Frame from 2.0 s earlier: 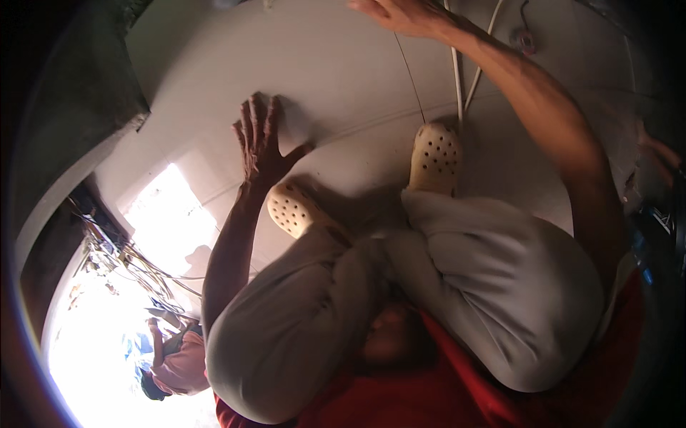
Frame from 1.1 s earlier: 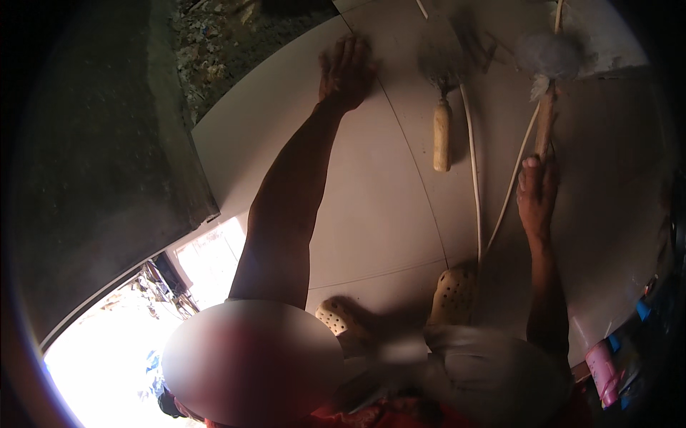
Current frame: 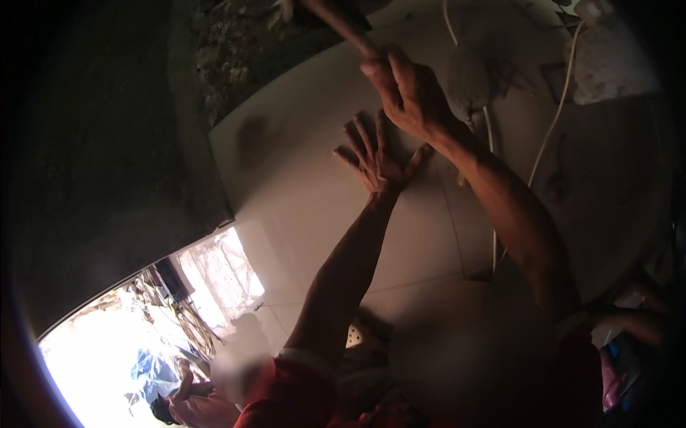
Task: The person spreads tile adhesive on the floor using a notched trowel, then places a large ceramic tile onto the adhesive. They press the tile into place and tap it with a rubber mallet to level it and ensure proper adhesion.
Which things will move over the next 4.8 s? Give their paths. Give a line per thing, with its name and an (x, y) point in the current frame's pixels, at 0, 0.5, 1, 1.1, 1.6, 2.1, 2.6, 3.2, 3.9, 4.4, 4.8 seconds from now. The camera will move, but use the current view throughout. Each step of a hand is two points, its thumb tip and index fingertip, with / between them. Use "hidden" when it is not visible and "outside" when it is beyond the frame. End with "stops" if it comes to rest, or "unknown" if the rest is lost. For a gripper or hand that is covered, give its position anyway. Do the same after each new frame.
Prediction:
rubber mallet with wooden handle: (327, 15) (334, 19) (466, 54) (491, 68) (500, 90) (367, 81) (359, 84) (390, 84) (416, 84) (427, 82) (420, 73)
right hand: (373, 79)/(387, 74) (378, 84)/(393, 80) (463, 117)/(470, 111) (482, 133)/(483, 136) (502, 148)/(495, 154) (413, 143)/(423, 141) (390, 117)/(401, 112) (418, 146)/(424, 146) (440, 123)/(450, 114) (455, 119)/(466, 130) (455, 97)/(474, 103)

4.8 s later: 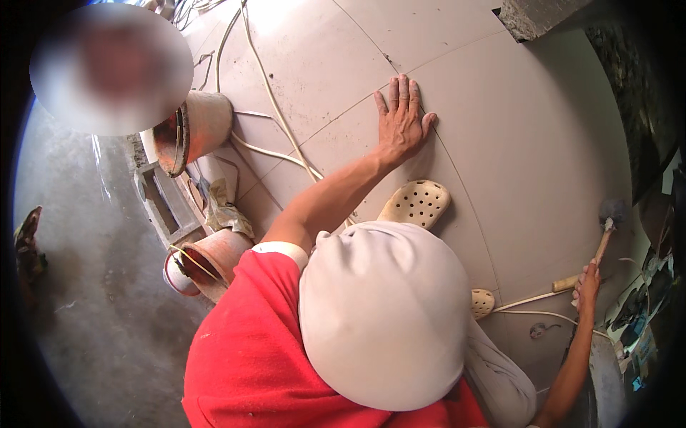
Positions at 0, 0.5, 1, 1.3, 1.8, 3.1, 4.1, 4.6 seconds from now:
rubber mallet with wooden handle: (607, 234) (607, 235) (604, 234) (598, 214) (595, 197) (553, 259) (577, 251) (590, 246)
left hand: (431, 115)/(409, 81) (452, 109)/(425, 72) (508, 66)/(505, 38) (489, 87)/(480, 55) (488, 91)/(472, 55) (468, 211)/(512, 173) (468, 200)/(506, 165) (522, 119)/(516, 67)
right hand: (594, 260)/(585, 267) (597, 255)/(587, 265) (592, 252)/(581, 260) (582, 236)/(570, 231) (580, 204)/(567, 199) (540, 282)/(538, 286) (551, 256)/(535, 251) (576, 274)/(563, 279)

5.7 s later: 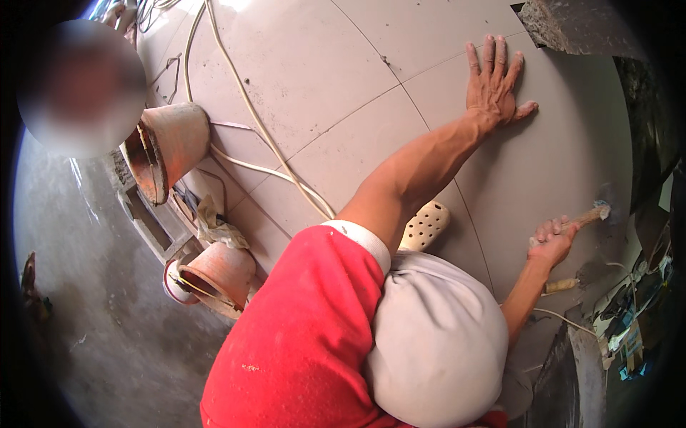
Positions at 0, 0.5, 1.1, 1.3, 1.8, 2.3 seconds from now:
rubber mallet with wooden handle: (591, 215) (582, 211) (586, 216) (590, 208) (605, 160) (581, 155)
right hand: (575, 221)/(559, 211) (569, 214)/(551, 207) (566, 220)/(549, 212) (567, 216)/(551, 211) (573, 182)/(564, 187) (551, 181)/(546, 192)

